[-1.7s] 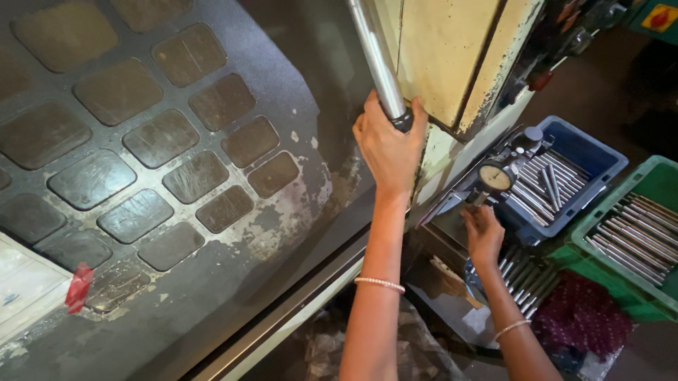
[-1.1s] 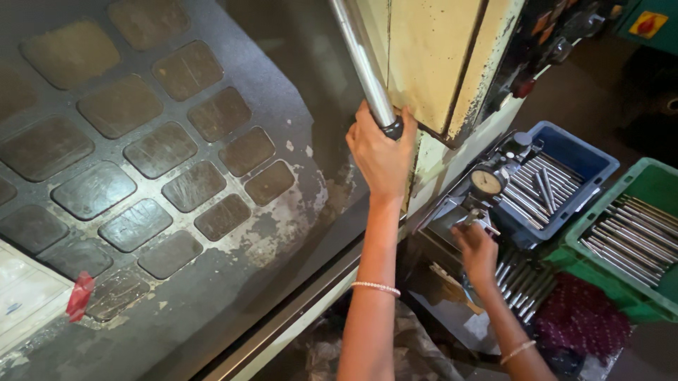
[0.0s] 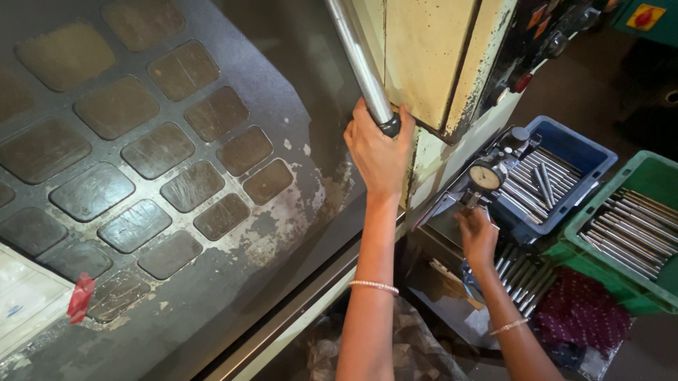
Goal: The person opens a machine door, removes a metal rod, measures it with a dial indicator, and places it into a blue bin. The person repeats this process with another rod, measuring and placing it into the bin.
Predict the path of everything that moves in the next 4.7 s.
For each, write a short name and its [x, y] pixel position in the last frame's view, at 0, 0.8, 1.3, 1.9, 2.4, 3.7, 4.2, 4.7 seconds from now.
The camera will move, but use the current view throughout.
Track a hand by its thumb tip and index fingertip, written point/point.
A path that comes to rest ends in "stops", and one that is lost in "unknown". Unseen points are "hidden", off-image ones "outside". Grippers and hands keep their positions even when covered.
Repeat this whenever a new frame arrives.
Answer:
short polished steel rod: [469, 208] [509, 206] [474, 198] [420, 280] [403, 291] [417, 310] [426, 320] [426, 314]
flat metal snap gauge: hidden hidden hidden [410, 283] [388, 302] [408, 325] [422, 328] [423, 324]
left hand: [405, 108]/[372, 96] [402, 109]/[369, 96] [400, 115]/[362, 95] [392, 273]/[401, 262] [377, 302]/[391, 303] [399, 299]/[401, 300] [416, 299]/[428, 306] [417, 300]/[421, 311]
right hand: [457, 213]/[461, 211] [494, 198]/[492, 199] [465, 195]/[481, 200] [416, 285]/[423, 276] [400, 309]/[400, 309] [440, 326]/[431, 317] [447, 329]/[451, 350] [446, 323]/[442, 331]

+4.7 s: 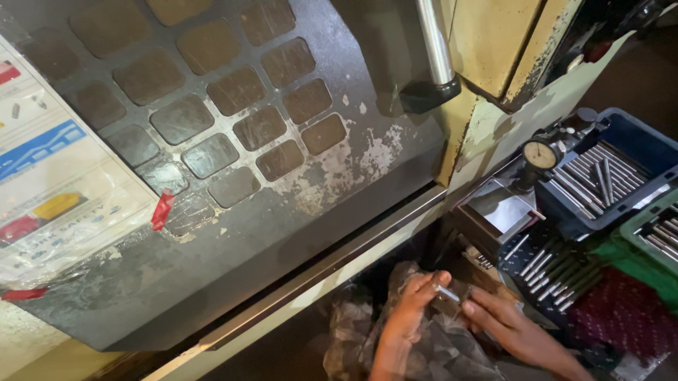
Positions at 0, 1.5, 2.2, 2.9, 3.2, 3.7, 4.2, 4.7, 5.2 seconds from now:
short polished steel rod: [450, 295] [446, 289] [480, 260] [441, 274] [449, 276] [457, 294] [461, 298] [465, 304] [464, 309]
flat metal snap gauge: [446, 302] [417, 282] [449, 281] [434, 285] [440, 285] [447, 293] [453, 292] [457, 297] [459, 303]
left hand: [443, 279]/[446, 290] [407, 278]/[414, 268] [425, 271]/[435, 283] [420, 267]/[436, 282] [429, 265]/[441, 285] [445, 270]/[448, 296] [446, 273]/[453, 299] [459, 281]/[459, 302] [449, 287]/[457, 309]
right hand: [469, 305]/[463, 313] [429, 298]/[423, 296] [465, 271]/[458, 272] [453, 290]/[451, 268] [455, 290]/[463, 286] [460, 308]/[458, 307] [463, 317]/[462, 292] [467, 325]/[478, 340] [460, 333]/[450, 316]

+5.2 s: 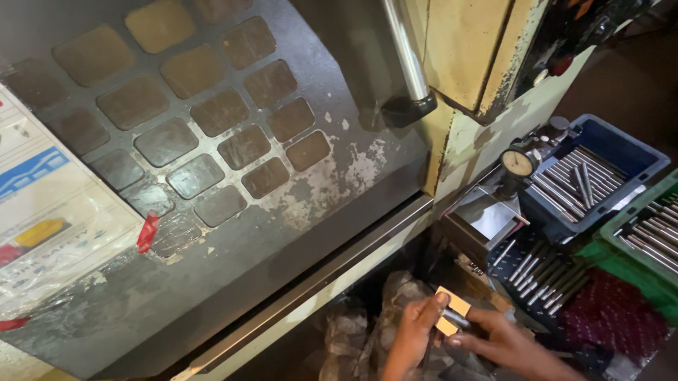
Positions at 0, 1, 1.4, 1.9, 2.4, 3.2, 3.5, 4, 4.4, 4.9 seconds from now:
short polished steel rod: [457, 317] [448, 320] [440, 324] [431, 312] [451, 305] [419, 320] [426, 308] [502, 205] [504, 192] [499, 212]
flat metal snap gauge: [450, 312] [441, 320] [437, 320] [424, 311] [414, 319] [415, 308] hidden hidden hidden hidden
left hand: [440, 297]/[449, 319] [433, 297]/[433, 313] [430, 297]/[429, 314] [412, 290]/[420, 305] [406, 286]/[414, 300] [401, 286]/[409, 278] [404, 287]/[403, 276] [414, 294]/[412, 279] [417, 296]/[417, 288] [422, 296]/[424, 290]
right hand: [453, 342]/[443, 325] [437, 331]/[444, 336] [430, 330]/[436, 336] [428, 329]/[421, 318] [441, 309]/[439, 312] [416, 330]/[423, 292] [427, 322]/[431, 299] [500, 217]/[508, 207] [500, 194]/[507, 192] [486, 219]/[489, 213]

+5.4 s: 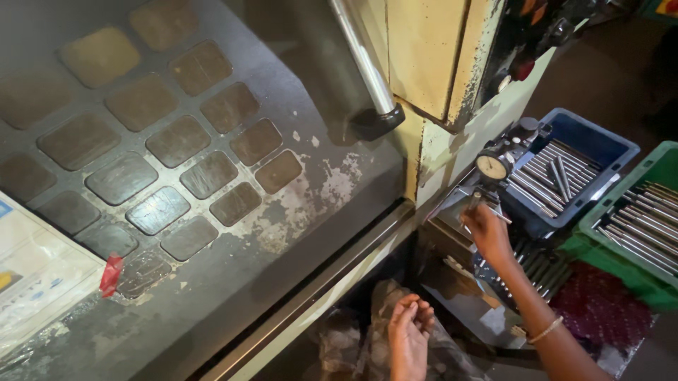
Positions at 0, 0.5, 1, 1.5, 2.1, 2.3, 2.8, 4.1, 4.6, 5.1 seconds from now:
short polished steel rod: [474, 206] [474, 214] [477, 200] [477, 195] [502, 201] [533, 179] hidden hidden hidden hidden
left hand: [411, 306]/[413, 298] [410, 304]/[412, 298] [405, 302]/[406, 295] [407, 301]/[410, 295] [414, 299]/[416, 294] [443, 292]/[447, 289] [505, 279]/[504, 271] [554, 251]/[548, 219] [543, 256]/[539, 233] [540, 264]/[539, 237]
right hand: [460, 214]/[464, 206] [462, 223]/[465, 214] [466, 207]/[471, 202] [466, 202]/[472, 195] [495, 204]/[493, 200] [531, 183]/[536, 178] [527, 172]/[532, 166] [510, 205]/[527, 175] [514, 206]/[526, 169] [486, 193]/[484, 190]

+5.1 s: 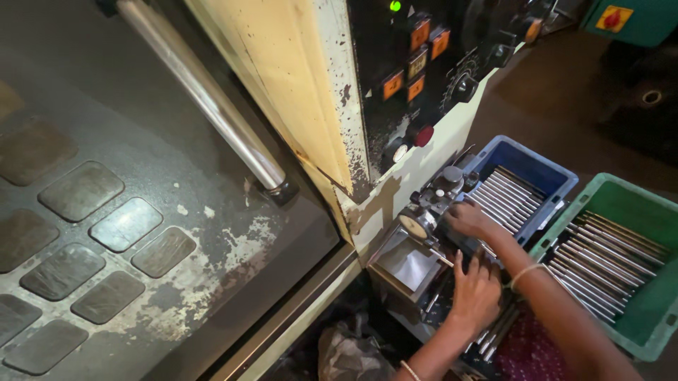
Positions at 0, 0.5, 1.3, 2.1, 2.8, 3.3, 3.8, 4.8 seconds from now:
left hand: [493, 291]/[491, 263] [487, 290]/[481, 265] [491, 281]/[489, 258] [500, 282]/[499, 264] [501, 278]/[489, 246] [498, 276]/[488, 246] [496, 283]/[488, 250] [500, 288]/[492, 251]
right hand: [438, 219]/[437, 214] [450, 221]/[446, 205] [468, 235]/[478, 187] [493, 207]/[501, 170] [534, 181]/[536, 180] [507, 183]/[512, 175] [492, 172]/[487, 169] [489, 179]/[483, 180]

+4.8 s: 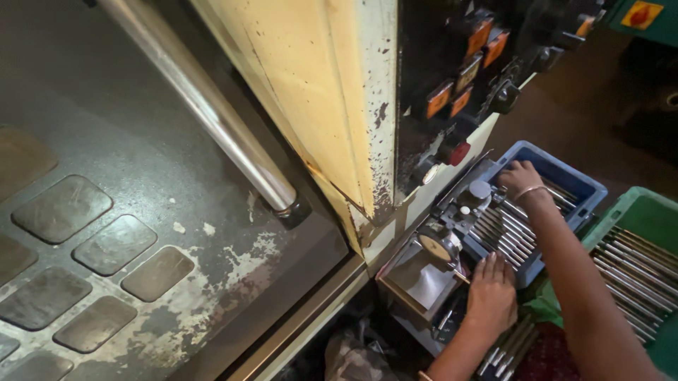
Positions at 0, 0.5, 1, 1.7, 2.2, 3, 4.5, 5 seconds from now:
long steel rod with stepped tip: hidden hidden hidden hidden hidden hidden [401, 373] [324, 294]
left hand: [511, 301]/[504, 261] [513, 298]/[505, 260] [512, 301]/[505, 262] [511, 294]/[505, 261] [509, 296]/[502, 256] [478, 322]/[469, 300] [361, 365]/[384, 363] [223, 293]/[206, 269]
right hand: [502, 186]/[497, 186] [512, 184]/[505, 174] [522, 182]/[512, 170] [506, 210]/[505, 200] [487, 211]/[484, 206] [482, 332]/[498, 338] [444, 357]/[424, 374] [304, 288]/[299, 257]

